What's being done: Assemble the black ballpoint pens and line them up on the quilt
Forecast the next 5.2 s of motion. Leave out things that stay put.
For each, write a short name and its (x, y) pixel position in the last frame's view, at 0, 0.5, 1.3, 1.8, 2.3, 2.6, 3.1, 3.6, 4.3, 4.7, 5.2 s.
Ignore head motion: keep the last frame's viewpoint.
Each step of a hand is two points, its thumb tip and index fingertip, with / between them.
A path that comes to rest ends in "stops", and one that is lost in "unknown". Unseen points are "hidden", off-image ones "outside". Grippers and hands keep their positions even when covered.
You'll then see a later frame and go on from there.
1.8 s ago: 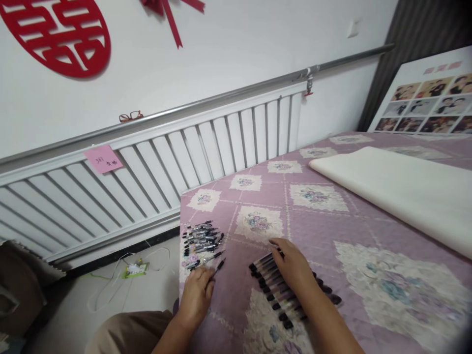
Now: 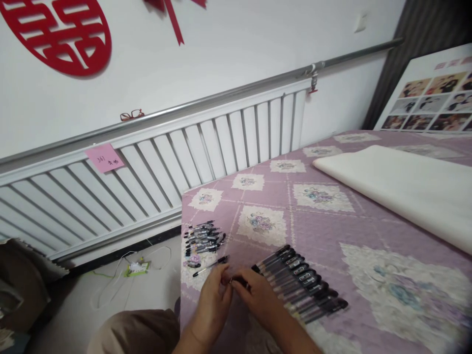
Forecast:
left hand: (227, 283)/(227, 265) (222, 283)/(222, 268) (213, 292)/(219, 290) (214, 291)/(220, 290) (214, 292)/(221, 292) (214, 292)/(220, 293) (214, 294)/(219, 294) (214, 293)/(219, 293) (213, 291)/(219, 292) stops
right hand: (234, 282)/(230, 283) (240, 276)/(240, 282) (242, 273)/(241, 278) (239, 276)/(236, 279) (239, 283)/(232, 283) (237, 284)/(232, 285) (232, 283)/(236, 292) (232, 285)/(234, 287) (233, 286)/(232, 286) (236, 287)/(234, 286) (236, 289)/(233, 289)

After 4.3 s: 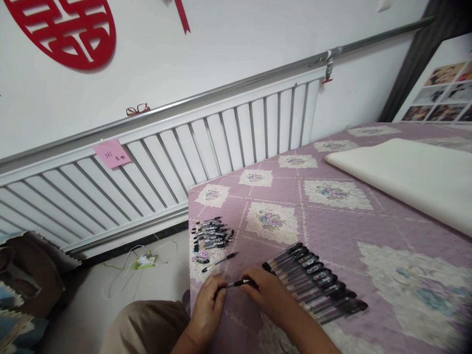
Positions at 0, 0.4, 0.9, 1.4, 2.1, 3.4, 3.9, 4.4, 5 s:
black ballpoint pen: (231, 284) (232, 286) (234, 288) (231, 282) (218, 294) (227, 293) (224, 291) (223, 288) (225, 293)
clear and black pen cap: hidden hidden hidden hidden hidden (244, 290) (252, 285) (247, 285) (232, 293)
left hand: (224, 288)/(229, 289) (224, 289)/(231, 288) (225, 288)/(231, 286) (207, 278)/(213, 270) (203, 292)/(209, 293) (229, 297)/(237, 291) (220, 293)/(226, 291) (216, 291)/(224, 289) (219, 294)/(228, 291)
right hand: (244, 284)/(244, 284) (247, 285)/(245, 284) (248, 287)/(245, 287) (251, 280)/(249, 285) (237, 292)/(237, 294) (241, 290)/(242, 288) (257, 280)/(258, 274) (254, 282)/(255, 274) (238, 291)/(238, 286)

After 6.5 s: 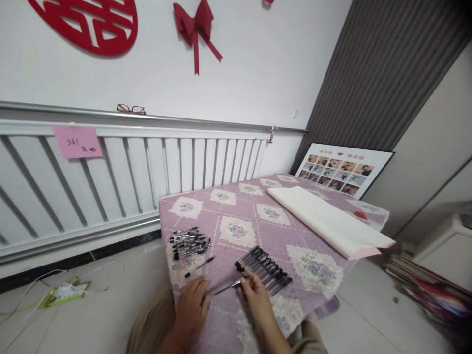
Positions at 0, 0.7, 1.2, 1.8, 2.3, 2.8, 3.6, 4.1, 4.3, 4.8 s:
black ballpoint pen: (226, 287) (264, 263) (262, 265) (257, 264) stops
black ballpoint pen: (200, 266) (200, 266) (200, 266) (200, 266) (200, 266) (200, 266) (200, 266) (208, 262) (208, 265) (195, 257)
left hand: (209, 295)/(211, 283) (207, 290)/(211, 285) (208, 290)/(211, 285) (204, 291)/(211, 282) (200, 266)/(202, 257) (206, 261)/(202, 253) (206, 262)/(205, 260) (206, 268)/(205, 266) (205, 270)/(207, 266) (196, 261)/(200, 261)
right hand: (241, 276)/(240, 274) (272, 253)/(272, 253) (273, 253)/(272, 255) (220, 273)/(216, 274) (220, 278)/(215, 277) (220, 277)/(216, 277) (221, 278)/(216, 278) (221, 277)/(216, 277) (221, 277)/(216, 276) (215, 276)/(210, 270)

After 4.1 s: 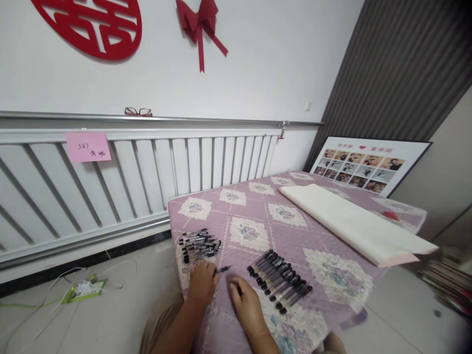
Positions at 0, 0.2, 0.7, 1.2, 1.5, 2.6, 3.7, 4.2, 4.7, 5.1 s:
black ballpoint pen: (218, 270) (219, 273) (205, 266) (205, 266) (209, 274) (217, 285) (218, 289) stops
left hand: (217, 273)/(216, 271) (216, 275)/(218, 271) (207, 266)/(211, 266) (209, 267)/(213, 266) (214, 271)/(216, 277) (221, 282)/(220, 288) (223, 284)/(221, 290) (223, 286)/(221, 287) stops
right hand: (233, 285)/(228, 284) (233, 285)/(228, 283) (226, 282)/(221, 276) (219, 272)/(215, 271) (231, 273)/(229, 271) (238, 275)/(237, 272) (235, 281)/(234, 278) (234, 283)/(233, 281) (231, 282)/(233, 290) (233, 278)/(232, 289)

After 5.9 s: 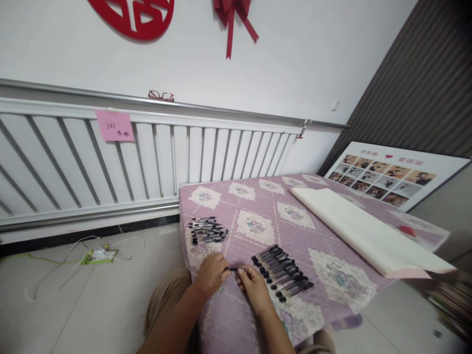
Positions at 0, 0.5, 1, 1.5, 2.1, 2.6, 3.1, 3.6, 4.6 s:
black ballpoint pen: (231, 268) (232, 268) (235, 267) (235, 267) (235, 267) (234, 268) (237, 268) (239, 266) (216, 246)
left hand: (229, 271)/(228, 270) (230, 272)/(229, 270) (229, 270)/(230, 269) (230, 270)/(231, 270) (230, 269)/(230, 271) (230, 270)/(230, 271) (230, 269)/(231, 270) (225, 266)/(230, 262) (214, 249)/(217, 249)
right hand: (238, 268)/(238, 274) (239, 268)/(237, 272) (247, 264)/(246, 268) (248, 264)/(245, 269) (246, 266)/(244, 267) (247, 266)/(245, 264) (250, 267)/(248, 266) (255, 265)/(254, 265) (238, 257)/(235, 253)

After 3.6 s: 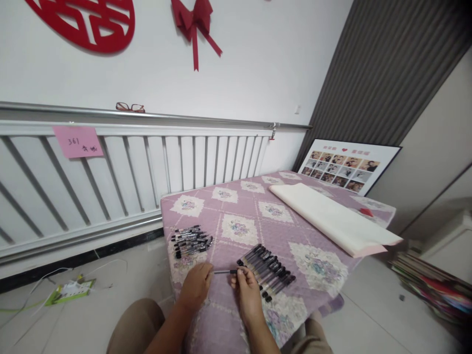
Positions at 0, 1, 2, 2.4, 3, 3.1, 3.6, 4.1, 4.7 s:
black ballpoint pen: (223, 271) (198, 255) (193, 248) (193, 249) (195, 251) (196, 251) (197, 252) (200, 252) (207, 258)
clear and black pen cap: hidden hidden hidden (215, 243) (215, 243) (215, 243) (215, 243) (215, 242) (234, 266)
bunch of pen caps: (204, 242) (204, 242) (206, 251) (209, 263) (215, 259) stops
left hand: (210, 274)/(215, 269) (196, 259)/(200, 258) (190, 255)/(195, 255) (191, 255)/(195, 256) (194, 256)/(197, 257) (194, 256)/(197, 257) (195, 256)/(199, 257) (197, 256)/(201, 258) (203, 262)/(206, 263)
right hand: (238, 268)/(237, 267) (222, 262)/(218, 258) (206, 257)/(201, 249) (208, 269)/(206, 259) (224, 256)/(221, 250) (224, 259)/(220, 251) (224, 250)/(222, 246) (217, 245)/(216, 244) (229, 267)/(232, 263)

